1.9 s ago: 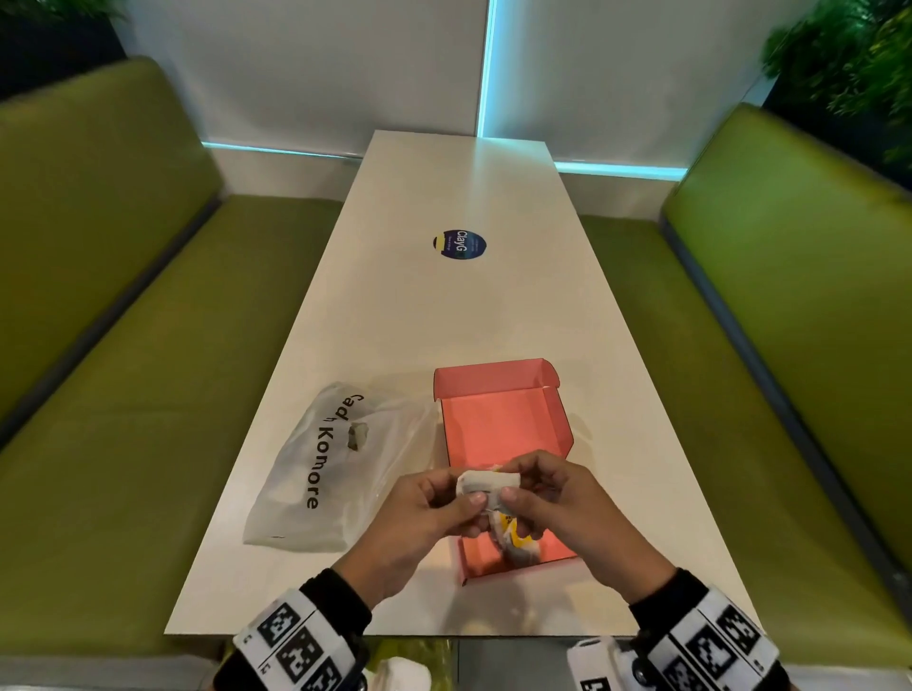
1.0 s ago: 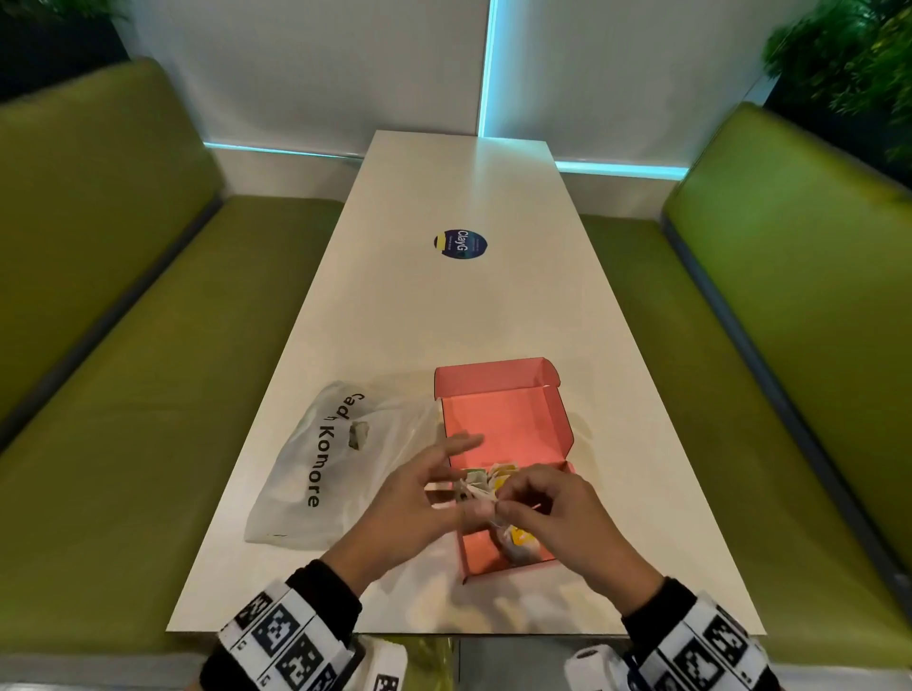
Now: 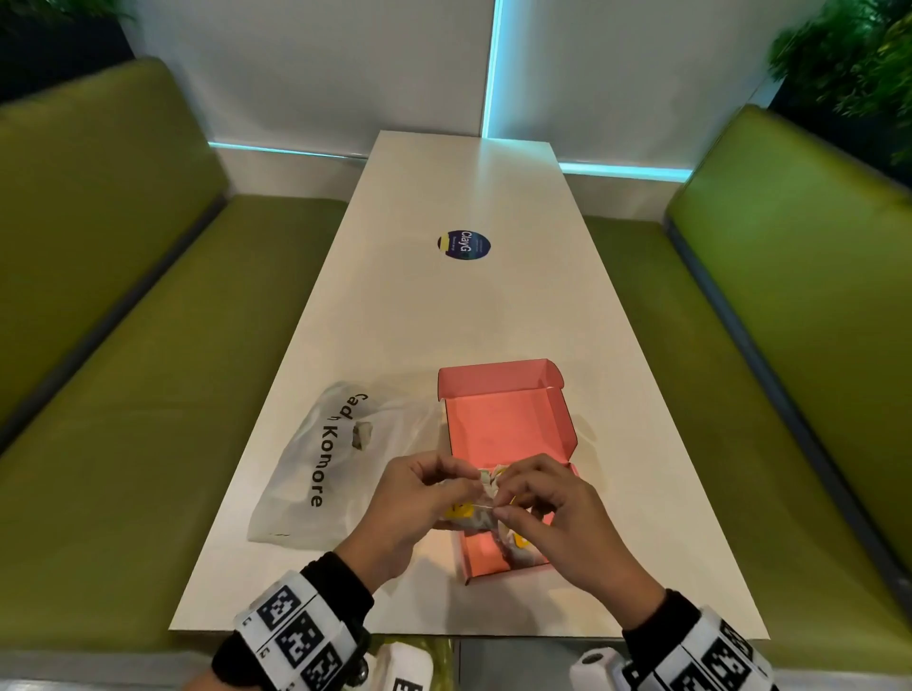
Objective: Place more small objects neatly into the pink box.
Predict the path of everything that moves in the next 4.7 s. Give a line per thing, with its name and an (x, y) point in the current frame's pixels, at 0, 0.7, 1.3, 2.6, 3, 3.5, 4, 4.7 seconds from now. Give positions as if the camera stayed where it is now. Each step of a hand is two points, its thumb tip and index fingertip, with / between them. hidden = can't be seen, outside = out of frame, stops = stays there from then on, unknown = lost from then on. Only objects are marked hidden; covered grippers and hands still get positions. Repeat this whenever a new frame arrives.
tea bag with yellow tag: (472, 513) (472, 514) (479, 523) (484, 509) (547, 495) (561, 517) (535, 531) (512, 537)
left hand: (479, 490)/(479, 482) (486, 496)/(486, 489) (484, 499)/(491, 507) (483, 500)/(481, 475) (512, 500)/(506, 495) (527, 518)/(509, 487) (500, 512)/(501, 504) (499, 499)/(499, 492)
right hand: (496, 514)/(496, 515) (499, 504)/(497, 509) (498, 510)/(491, 514) (505, 503)/(509, 486) (555, 511)/(548, 502) (544, 528)/(563, 528) (533, 544)/(540, 540) (518, 542)/(531, 549)

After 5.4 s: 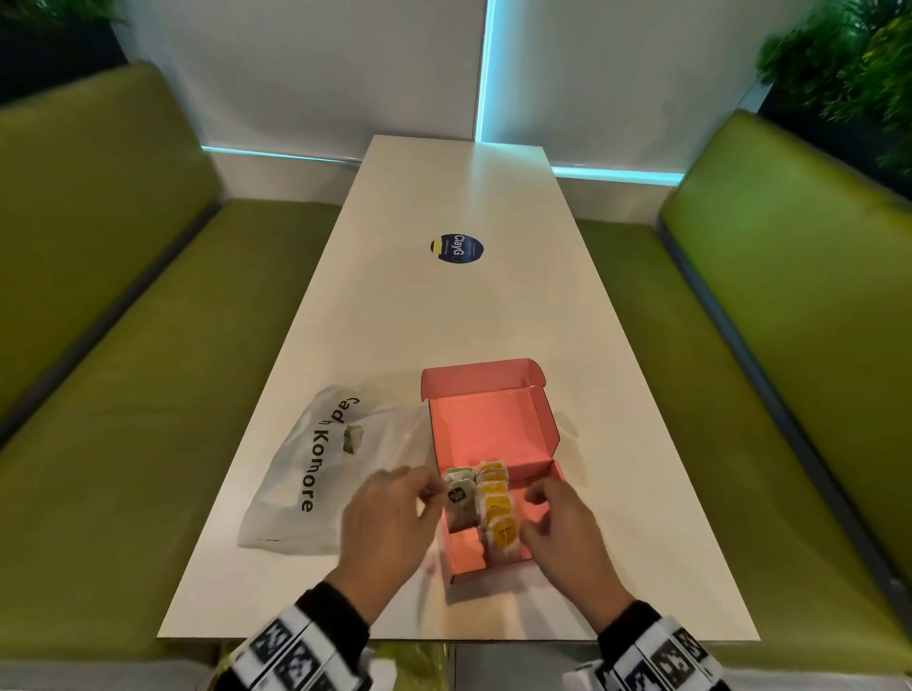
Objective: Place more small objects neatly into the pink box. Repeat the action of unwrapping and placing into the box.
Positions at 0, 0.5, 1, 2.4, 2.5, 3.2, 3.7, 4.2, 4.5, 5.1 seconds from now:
white printed plastic bag: (331, 469) (329, 463) (292, 470) (307, 483) (309, 479) (293, 485) stops
bunch of tea bags: hidden hidden hidden (360, 471) (365, 461) (357, 459) (373, 474) (381, 480) (373, 484) (386, 495)
tea bag with yellow tag: hidden hidden hidden hidden hidden hidden hidden hidden (409, 477) (430, 432)
left hand: (442, 498)/(446, 490) (348, 534)/(347, 527) (281, 613)/(306, 502) (328, 538)/(317, 468) (329, 574)/(323, 503) (312, 418)/(370, 398) (368, 424)/(405, 434) (374, 429)/(399, 434) (378, 433)/(401, 435) (406, 445)/(407, 420)
right hand: (525, 524)/(525, 506) (366, 505)/(354, 502) (303, 506)/(311, 482) (368, 484)/(372, 458) (368, 482)/(375, 453) (355, 474)/(355, 439) (378, 503)/(361, 442) (426, 471)/(390, 450) (422, 462)/(408, 458) (448, 433)/(434, 421)

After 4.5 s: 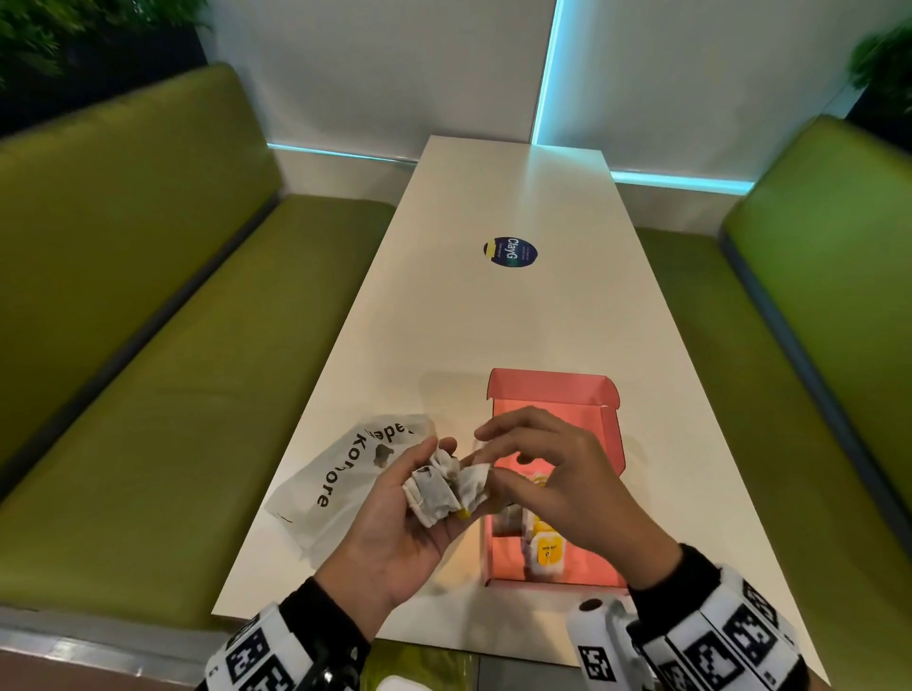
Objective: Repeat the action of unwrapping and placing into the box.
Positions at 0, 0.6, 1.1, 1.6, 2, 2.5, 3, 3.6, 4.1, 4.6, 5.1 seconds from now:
bunch of tea bags: (435, 490) (446, 502) (455, 463) (488, 477) (478, 466) (494, 476) (500, 479) (492, 464) (498, 454) (515, 463) hidden
tea bag with yellow tag: (473, 487) (493, 441) (515, 463) (528, 524) (537, 494) (535, 493) (542, 493) (534, 473) (539, 463) (564, 480) (585, 547)
left hand: (442, 438)/(464, 442) (469, 453)/(470, 427) (495, 452)/(492, 453) (528, 488)/(532, 490) (525, 462)/(514, 469) (533, 477)/(526, 487) (537, 478)/(532, 493) (529, 462)/(524, 475) (534, 451)/(530, 464) (558, 467)/(549, 467) (536, 545)/(517, 523)
right hand: (488, 472)/(471, 467) (512, 444)/(500, 430) (512, 476)/(512, 470) (526, 505)/(496, 509) (535, 514)/(527, 498) (529, 531)/(530, 512) (532, 524)/(541, 500) (536, 492)/(545, 496) (536, 494)/(569, 470) (555, 505)/(564, 496) (573, 581)/(580, 559)

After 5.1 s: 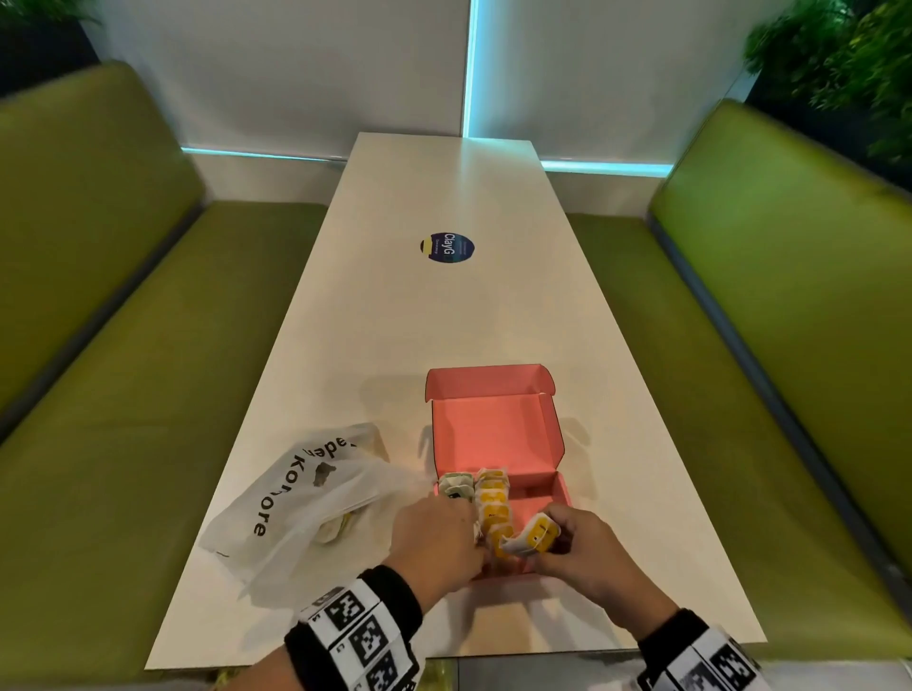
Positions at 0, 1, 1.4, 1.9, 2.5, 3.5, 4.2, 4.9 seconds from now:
bunch of tea bags: hidden hidden hidden hidden (454, 497) (420, 495) (425, 511) (416, 504)
tea bag with yellow tag: (533, 536) (518, 543) (514, 549) (504, 546) (497, 548) (496, 558) stops
tea bag with yellow tag: hidden hidden hidden hidden hidden (470, 505) (467, 511) (498, 501)
left hand: (486, 541)/(467, 522) (470, 535)/(472, 521) (471, 534)/(471, 520) (472, 532)/(470, 517) (482, 494)/(462, 502) (438, 448)/(438, 454) (445, 473)/(448, 466) (439, 471)/(433, 461)
right hand: (523, 572)/(528, 549) (525, 565)/(515, 557) (517, 560)/(511, 555) (513, 555)/(503, 546) (498, 554)/(517, 530) (482, 513)/(476, 516) (484, 506)/(470, 512) (484, 510)/(495, 528)

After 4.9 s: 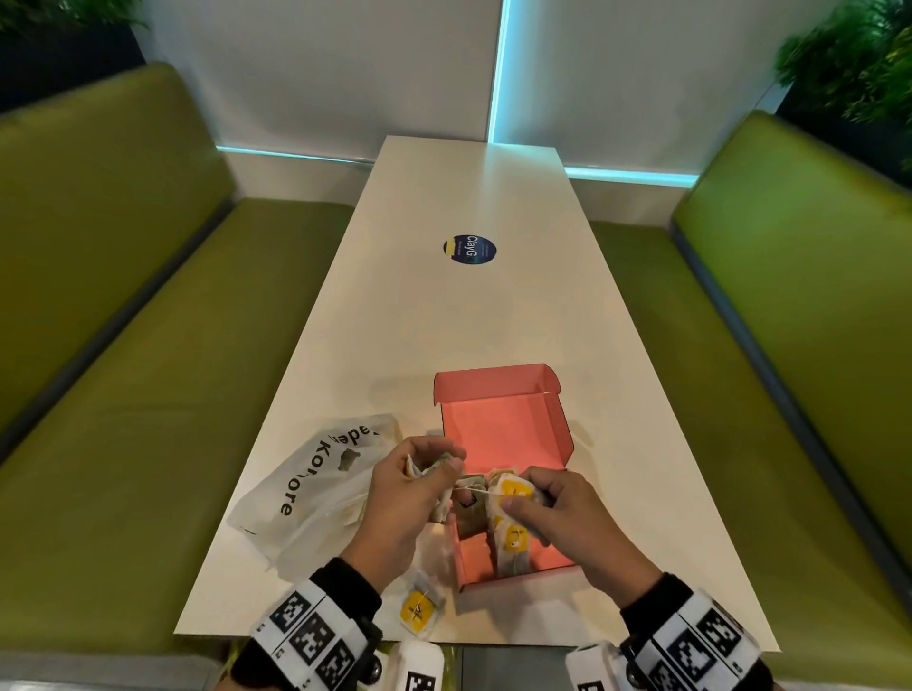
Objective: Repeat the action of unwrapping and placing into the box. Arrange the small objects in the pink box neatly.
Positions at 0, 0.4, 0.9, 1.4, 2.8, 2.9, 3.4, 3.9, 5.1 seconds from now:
bunch of tea bags: (436, 492) (414, 485) (452, 486) (426, 460) (445, 512) (447, 514) (454, 497) (447, 492) (467, 517)
tea bag with yellow tag: (516, 493) (532, 484) (513, 483) (520, 486) (515, 501) (516, 501) (516, 511) (522, 498) (521, 466)
left hand: (460, 461)/(454, 451) (430, 451)/(432, 445) (496, 483)/(492, 492) (464, 433)/(468, 434) (488, 475)/(496, 497) (498, 478)/(493, 506) (496, 501)/(489, 511) (493, 510)/(482, 509) (506, 495)/(507, 508)
right hand: (502, 502)/(513, 517) (517, 489)/(523, 502) (510, 490)/(518, 506) (511, 492)/(518, 501) (508, 507)/(530, 516) (508, 507)/(527, 517) (517, 518)/(537, 530) (519, 508)/(527, 513) (509, 468)/(513, 468)

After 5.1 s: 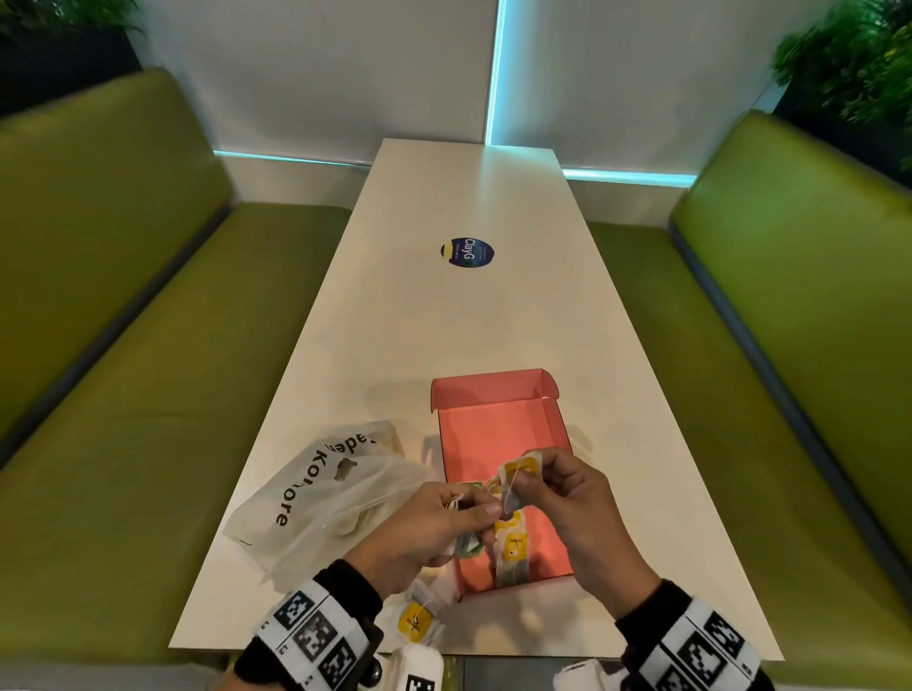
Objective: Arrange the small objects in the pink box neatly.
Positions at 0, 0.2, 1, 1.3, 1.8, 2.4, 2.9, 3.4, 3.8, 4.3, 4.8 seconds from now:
bunch of tea bags: (465, 527) (461, 526) (453, 517) (453, 517) (451, 513) (444, 519) (446, 503) (451, 536) (451, 572) (451, 571) (448, 509)
tea bag with yellow tag: (519, 476) (523, 469) (520, 471) (519, 471) (505, 482) (501, 481) (491, 488) (544, 483) (539, 516) (535, 497) hidden
left hand: (504, 505)/(505, 518) (500, 500)/(504, 514) (481, 492)/(481, 508) (481, 491)/(481, 508) (468, 492)/(476, 502) (475, 453)/(491, 487) (503, 524)/(493, 512) (492, 556)/(485, 529) (475, 591)/(467, 562) (478, 594)/(472, 568) (447, 461)/(480, 455)
right hand: (507, 478)/(510, 478) (517, 474)/(514, 465) (510, 473)/(518, 471) (511, 472)/(517, 471) (501, 482)/(508, 480) (503, 478)/(505, 483) (493, 483)/(507, 489) (563, 487)/(564, 487) (540, 495)/(533, 495) (543, 477)/(533, 459) (468, 526)/(457, 491)

